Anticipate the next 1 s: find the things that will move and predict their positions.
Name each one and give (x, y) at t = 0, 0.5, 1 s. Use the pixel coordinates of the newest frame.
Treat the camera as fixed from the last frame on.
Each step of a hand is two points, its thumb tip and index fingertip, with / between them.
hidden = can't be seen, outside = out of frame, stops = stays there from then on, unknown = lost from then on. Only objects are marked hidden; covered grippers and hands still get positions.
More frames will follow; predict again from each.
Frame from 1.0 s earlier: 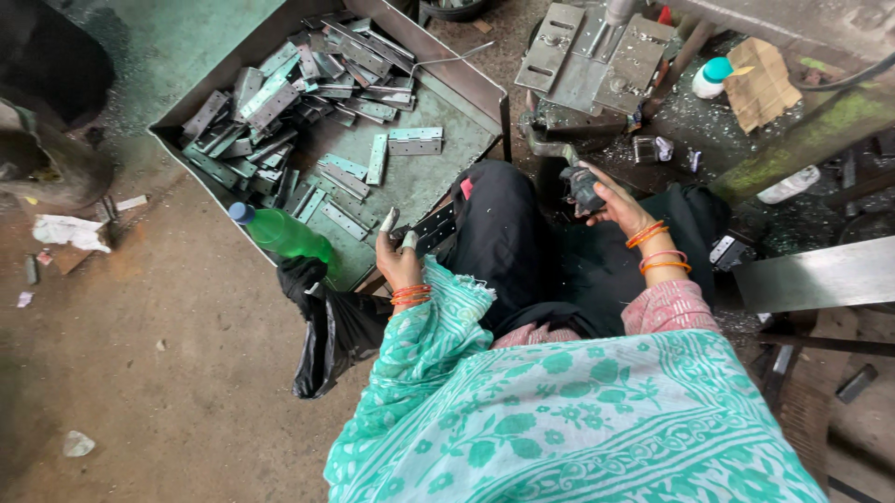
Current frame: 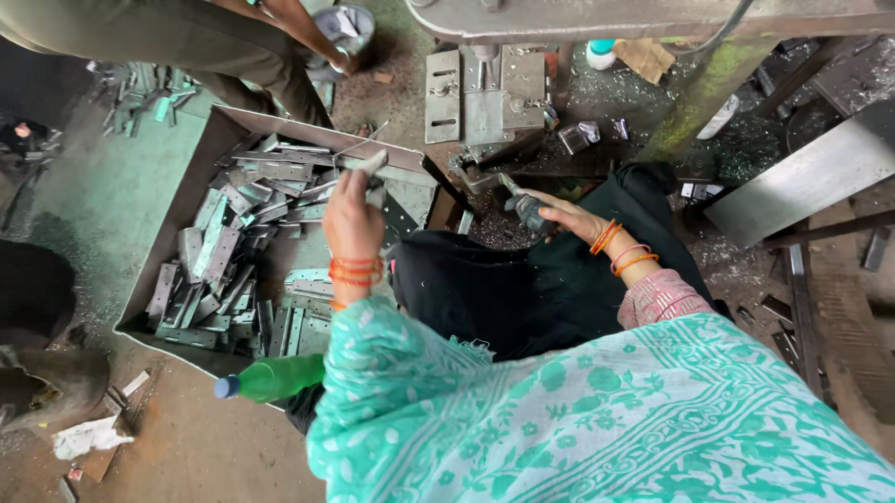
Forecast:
metal hinge with holes: (387, 211) (479, 117) (485, 109)
left hand: (359, 202)/(367, 167) (475, 154)/(486, 142) (488, 164)/(491, 139)

